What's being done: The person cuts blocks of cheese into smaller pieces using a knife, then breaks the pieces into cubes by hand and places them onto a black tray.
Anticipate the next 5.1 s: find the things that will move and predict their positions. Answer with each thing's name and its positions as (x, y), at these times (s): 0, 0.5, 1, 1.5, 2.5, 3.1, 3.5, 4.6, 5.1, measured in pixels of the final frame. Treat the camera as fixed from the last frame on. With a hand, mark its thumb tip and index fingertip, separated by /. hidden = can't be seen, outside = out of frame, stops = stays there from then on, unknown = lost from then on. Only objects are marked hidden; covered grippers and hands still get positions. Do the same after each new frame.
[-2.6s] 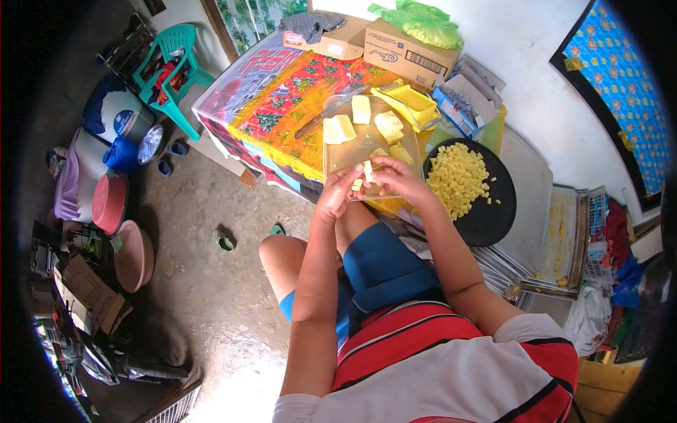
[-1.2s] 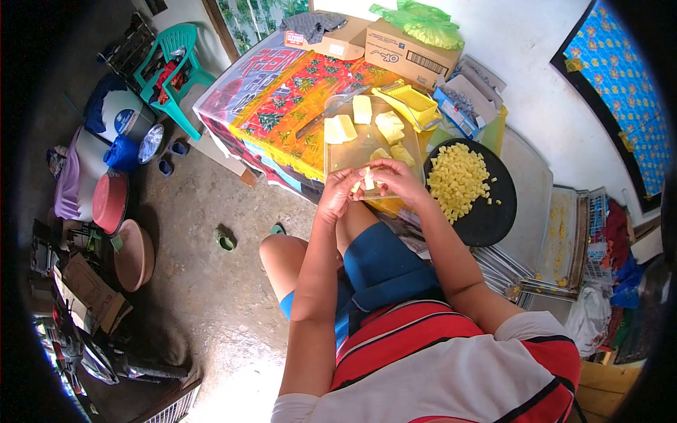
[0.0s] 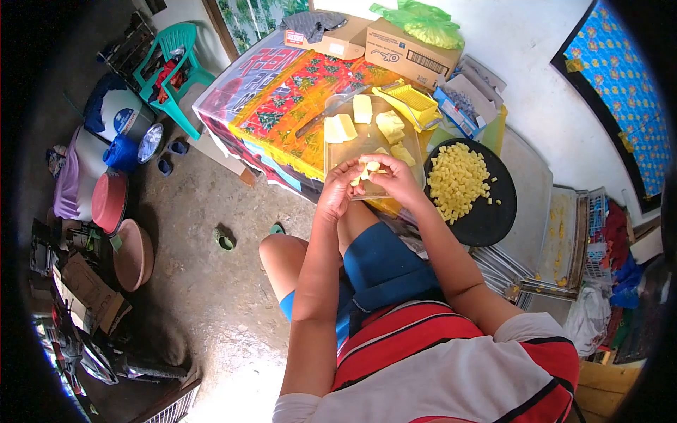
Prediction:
small cheese chunk: hidden hidden hidden hidden hidden hidden (366, 175) (350, 173) (353, 174)
left hand: (360, 165)/(364, 160) (364, 171)/(364, 161) (367, 174)/(368, 161) (372, 178)/(367, 159) (364, 172)/(368, 164) (366, 172)/(371, 164) (359, 169)/(366, 162) (347, 166)/(347, 156) (344, 162)/(344, 153)
right hand: (369, 176)/(363, 160) (370, 173)/(366, 162) (376, 169)/(371, 166) (374, 169)/(371, 167) (372, 171)/(369, 173) (372, 165)/(370, 175) (378, 161)/(373, 166) (363, 152)/(353, 137) (363, 163)/(354, 149)

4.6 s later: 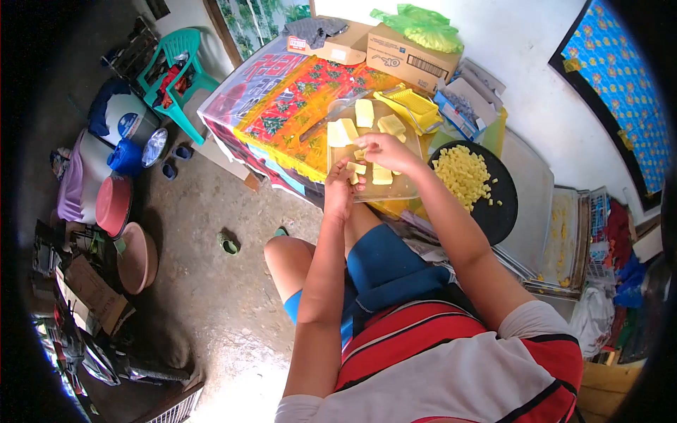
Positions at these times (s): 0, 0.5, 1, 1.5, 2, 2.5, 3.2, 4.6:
small cheese chunk: (353, 176) (356, 177) (361, 175) (415, 178) (420, 191) (422, 193) (435, 205) hidden
small cheese piece: (359, 168) (360, 162) (360, 153) stops
left hand: (350, 169)/(350, 159) (347, 165)/(347, 156) (352, 169)/(355, 159) (413, 188)/(413, 176) (418, 196)/(421, 185) (417, 197)/(418, 194) (433, 211)/(432, 212) (461, 220)/(459, 214)
right hand: (366, 155)/(355, 141) (365, 165)/(356, 152) (368, 179)/(363, 167) (426, 174)/(416, 170) (430, 197)/(423, 179) (434, 200)/(428, 186) (472, 185)/(472, 176) (477, 220)/(476, 213)

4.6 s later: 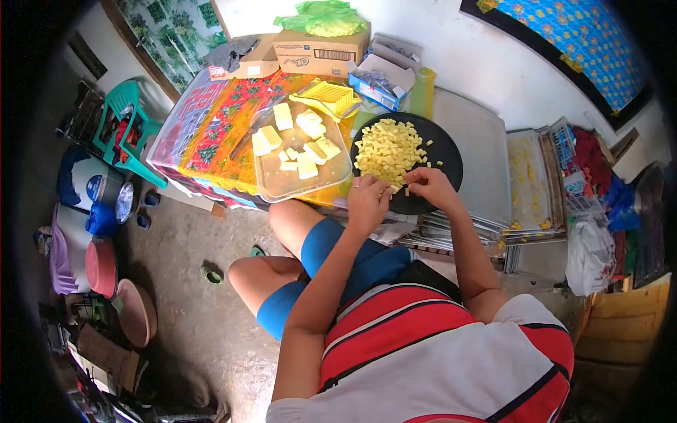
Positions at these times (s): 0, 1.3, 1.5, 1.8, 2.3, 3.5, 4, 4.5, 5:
short cheese strip: (292, 153) (292, 153) (291, 152) (291, 144) (314, 168) (403, 177) (404, 181) hidden hidden
left hand: (389, 191)/(387, 186) (302, 190)/(298, 182) (296, 191)/(294, 185) (284, 187)/(288, 184) (307, 173)/(309, 167) (400, 178)/(399, 177) (398, 184)/(394, 178) (371, 181)/(370, 173) (297, 185)/(297, 179)
right hand: (411, 186)/(409, 180) (295, 161)/(293, 149) (294, 160)/(293, 151) (294, 150)/(287, 139) (318, 175)/(313, 165) (409, 183)/(406, 172) (411, 186)/(410, 176) (404, 179)/(403, 171) (301, 166)/(297, 156)

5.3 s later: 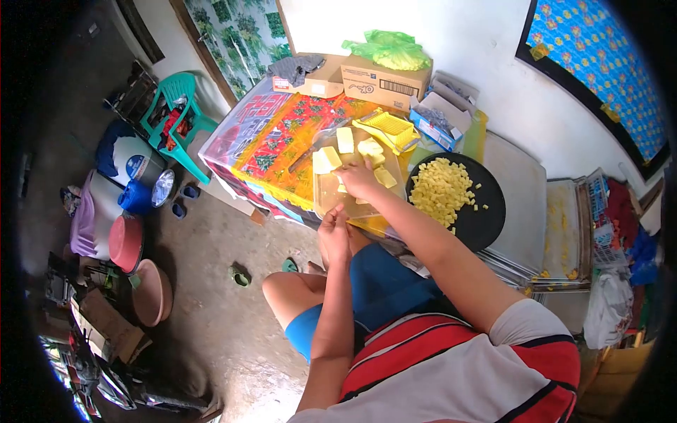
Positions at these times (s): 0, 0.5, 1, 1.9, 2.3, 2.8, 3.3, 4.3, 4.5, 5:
small cheese piece: (345, 178) (351, 177) (403, 208) (453, 208) (457, 208) (451, 210) (450, 209) hidden hidden hidden
left hand: (342, 212)/(343, 206) (341, 201)/(343, 197) (395, 206)/(403, 209) (436, 210)/(436, 208) (440, 217)/(438, 210) (446, 213)/(448, 209) (442, 210)/(448, 211) (402, 207)/(402, 201) (372, 204)/(368, 195) (345, 208)/(341, 199)
right hand: (345, 181)/(336, 172) (351, 183)/(350, 175) (407, 211)/(405, 203) (458, 211)/(454, 201) (462, 212)/(460, 202) (456, 217)/(454, 205) (461, 213)/(454, 203) (429, 210)/(428, 200) (388, 196)/(388, 186) (347, 187)/(342, 183)

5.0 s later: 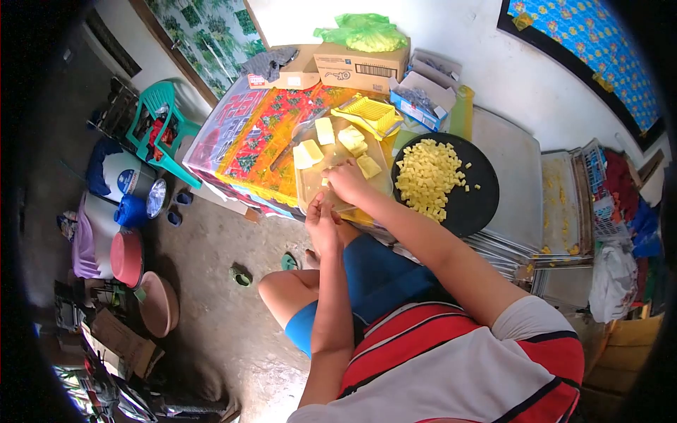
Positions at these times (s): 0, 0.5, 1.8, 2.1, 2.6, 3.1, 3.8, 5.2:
long cheese strip: (326, 182) (328, 173) (447, 187) (443, 194) (437, 195) (445, 194) (438, 194) (439, 196)
left hand: (328, 202)/(323, 193) (318, 199)/(317, 192) (426, 203)/(422, 196) (426, 201)/(422, 191) (430, 195)/(433, 193) (427, 204)/(422, 201) (435, 198)/(436, 195) (435, 198)/(436, 198)
right hand: (329, 180)/(324, 176) (330, 181)/(327, 169) (450, 187)/(446, 181) (446, 194)/(444, 187) (440, 199)/(436, 191) (447, 198)/(444, 188) stops

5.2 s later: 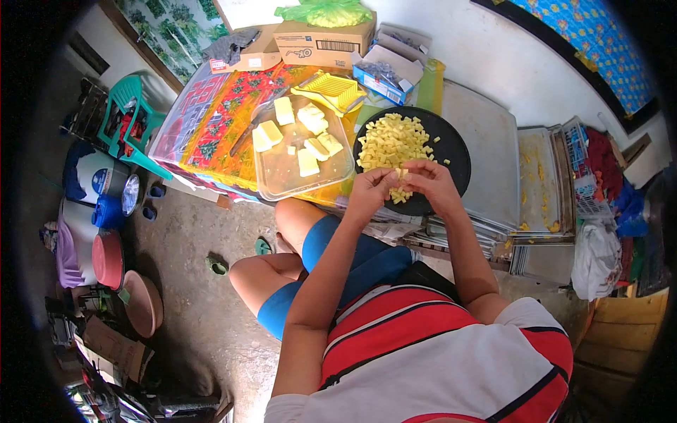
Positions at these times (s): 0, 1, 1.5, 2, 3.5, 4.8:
tiny cheese piece: (291, 150) (291, 150) (291, 150) (284, 144) (396, 179) hidden
left hand: (397, 175)/(399, 174) (357, 175)/(353, 166) (297, 175)/(293, 167) (281, 183)/(280, 176) (382, 181)/(391, 184) (328, 175)/(323, 166)
right hand: (408, 176)/(405, 168) (419, 178)/(416, 165) (313, 165)/(312, 151) (290, 151)/(286, 143) (409, 179)/(400, 167) (365, 178)/(363, 164)

